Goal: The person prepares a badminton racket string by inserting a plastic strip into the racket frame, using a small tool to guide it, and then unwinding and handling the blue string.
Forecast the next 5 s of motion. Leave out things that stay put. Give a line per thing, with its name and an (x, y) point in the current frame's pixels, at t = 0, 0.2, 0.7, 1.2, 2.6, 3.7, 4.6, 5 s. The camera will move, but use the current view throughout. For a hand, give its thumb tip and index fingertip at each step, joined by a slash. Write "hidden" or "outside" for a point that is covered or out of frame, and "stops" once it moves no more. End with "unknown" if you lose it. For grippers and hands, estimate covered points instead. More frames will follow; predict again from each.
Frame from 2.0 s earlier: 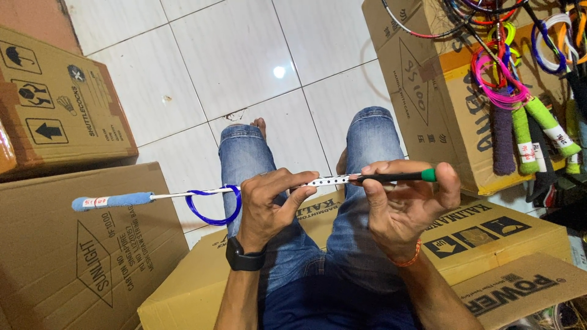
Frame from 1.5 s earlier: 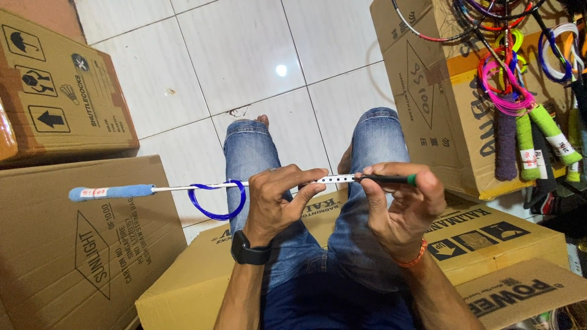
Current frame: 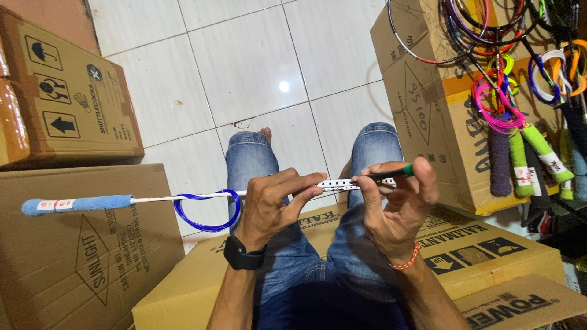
black awl with green cap: (388, 173) (385, 171) (398, 167) (383, 173) (366, 170) (378, 168) (385, 170) (378, 170)
coil of blue racket string: (207, 210) (207, 210) (209, 211) (208, 211) (206, 210) (196, 210) stops
right hand: (365, 179)/(428, 157) (368, 180)/(419, 153) (378, 172)/(440, 149) (360, 179)/(418, 161) (353, 180)/(393, 148) (354, 173)/(414, 155) (359, 175)/(429, 155) (355, 177)/(420, 154)

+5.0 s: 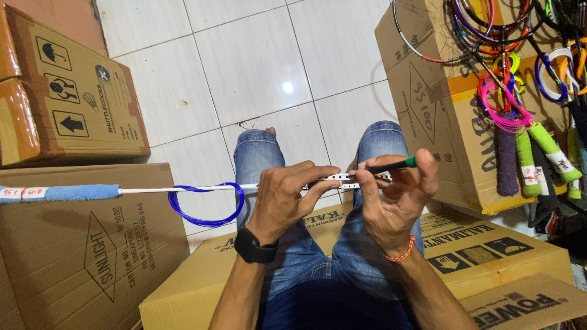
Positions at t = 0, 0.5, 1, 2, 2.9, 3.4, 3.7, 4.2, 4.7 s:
white badminton racket with light blue grip: (235, 186) (236, 188) (231, 188) (226, 190) (227, 187) (226, 187) (227, 188) (221, 191) (222, 189)
black awl with green cap: (386, 167) (391, 158) (362, 170) (390, 164) (390, 152) (379, 160) (367, 161) (375, 159) (381, 163)
coil of blue racket string: (206, 204) (207, 205) (204, 206) (193, 207) (194, 204) (193, 205) (194, 205) (193, 196) (190, 197)
left hand: (338, 182)/(342, 171) (339, 182)/(343, 171) (337, 182)/(339, 172) (328, 186)/(326, 177) (330, 181)/(328, 172) (329, 182)/(327, 172) (328, 181)/(332, 172) (309, 185)/(314, 173) (321, 184)/(326, 171)
right hand: (362, 173)/(428, 151) (371, 169)/(435, 134) (346, 177)/(403, 151) (363, 167)/(431, 147) (368, 160)/(433, 129) (351, 165)/(416, 143) (349, 173)/(405, 140) (356, 169)/(421, 135) (353, 168)/(431, 141)

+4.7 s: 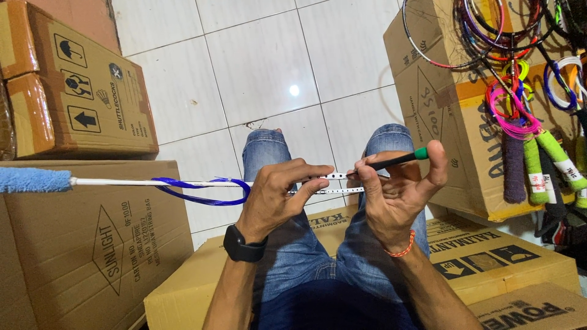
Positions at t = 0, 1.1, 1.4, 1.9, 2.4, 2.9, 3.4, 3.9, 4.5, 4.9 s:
white badminton racket with light blue grip: (233, 183) (233, 181) (236, 179) (236, 181) (236, 181) (232, 180) (239, 176) (251, 170) (270, 160) (279, 149)
black awl with green cap: (390, 162) (390, 155) (394, 157) (383, 157) (381, 156) (375, 146) (379, 148) (381, 140) (370, 144) (387, 139)
coil of blue racket string: (203, 191) (203, 189) (204, 186) (205, 187) (205, 188) (203, 186) (209, 166) (234, 151) (261, 135) (272, 118)
left hand: (330, 181)/(335, 169) (331, 179)/(336, 168) (330, 178)/(336, 166) (331, 178)/(336, 168) (331, 181)/(319, 170) (328, 186)/(306, 160) (280, 178)/(281, 170) (301, 180)/(288, 156) (265, 161)/(291, 147) (295, 161)/(311, 161)
right hand: (362, 167)/(439, 142) (369, 165)/(441, 134) (366, 164)/(443, 140) (366, 171)/(421, 134) (354, 164)/(422, 139) (359, 153)/(423, 123) (364, 152)/(429, 125) (368, 145)/(440, 116) (361, 149)/(415, 119) (371, 143)/(427, 114)

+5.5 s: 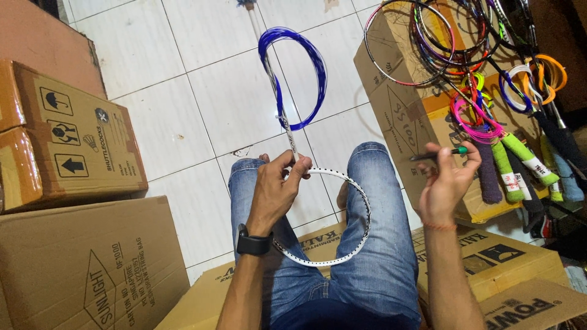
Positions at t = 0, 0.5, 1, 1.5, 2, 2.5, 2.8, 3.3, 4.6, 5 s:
white badminton racket with light blue grip: (290, 136) (296, 128) (392, 120) (431, 124) (391, 138) (300, 76) (277, 79) (303, 80) (296, 145) (288, 131)
black awl with green cap: (438, 154) (468, 172) (453, 160) stops
coil of blue racket string: (293, 78) (302, 69) (439, 59) (489, 79) (440, 144) (351, 159) (353, 193) (358, 214) (325, 256) (329, 270)
left hand: (310, 156)/(312, 167) (316, 154)/(310, 170) (392, 145)/(382, 152) (425, 145)/(413, 150) (372, 141)/(368, 141) (331, 138)/(326, 112) (327, 158)/(342, 142) (363, 205)/(353, 167) (318, 243)/(318, 221) (313, 251)/(320, 244)
right hand: (448, 149)/(466, 143) (473, 160)/(475, 157) (453, 173)/(462, 162) (449, 176)/(467, 159) (468, 115)/(469, 113) (365, 172)/(362, 152) (344, 203)/(348, 159) (353, 210)/(354, 172) (313, 208)/(298, 212) (306, 191)/(294, 191)

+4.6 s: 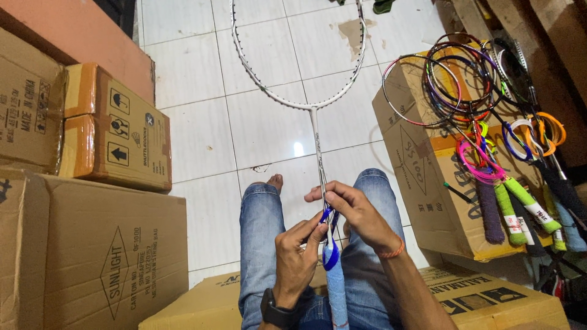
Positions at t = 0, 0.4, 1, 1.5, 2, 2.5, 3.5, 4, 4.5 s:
white badminton racket with light blue grip: (317, 142) (312, 133) (319, 113) (329, 110) (343, 104) (339, 93) (340, 90) (313, 80) (331, 71)
coil of blue racket string: (330, 238) (332, 253) (329, 253) (330, 258) (330, 263) (321, 273) (343, 255) (353, 258) (346, 258)
left hand: (326, 226)/(327, 209) (320, 235)/(327, 229) (318, 233)/(322, 224) (312, 238)/(324, 235) (317, 240)/(325, 228) (313, 256)/(323, 251) (323, 249)/(322, 230) (327, 252)/(329, 241) (315, 255)/(323, 253)
right hand: (325, 194)/(312, 198) (321, 183)/(310, 184) (324, 163)/(314, 151) (327, 160)/(323, 144) (336, 166)/(330, 140) (330, 166)/(322, 142) (331, 161)/(325, 139) (320, 162)/(307, 139) (326, 154)/(318, 130)

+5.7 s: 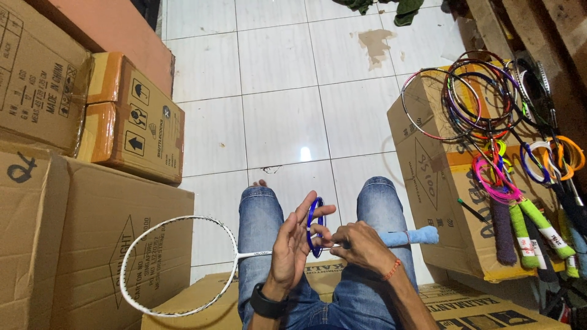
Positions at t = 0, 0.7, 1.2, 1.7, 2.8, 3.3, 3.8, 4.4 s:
coil of blue racket string: (316, 226) (289, 212) (274, 226) (295, 226) (322, 221) (324, 223) (327, 219) (321, 214)
left hand: (292, 213)/(314, 193) (259, 195)/(281, 174) (246, 211)/(265, 186) (296, 227)/(279, 189) (311, 205)/(307, 186) (312, 209)/(310, 187) (319, 202)/(320, 220) (308, 195)/(318, 211)
right hand: (331, 252)/(332, 246) (343, 229)/(339, 228) (335, 228)/(334, 229) (343, 231)/(340, 233) (327, 207)/(323, 205) (335, 207)/(331, 204) (330, 214)/(328, 202) (329, 202)/(326, 198)

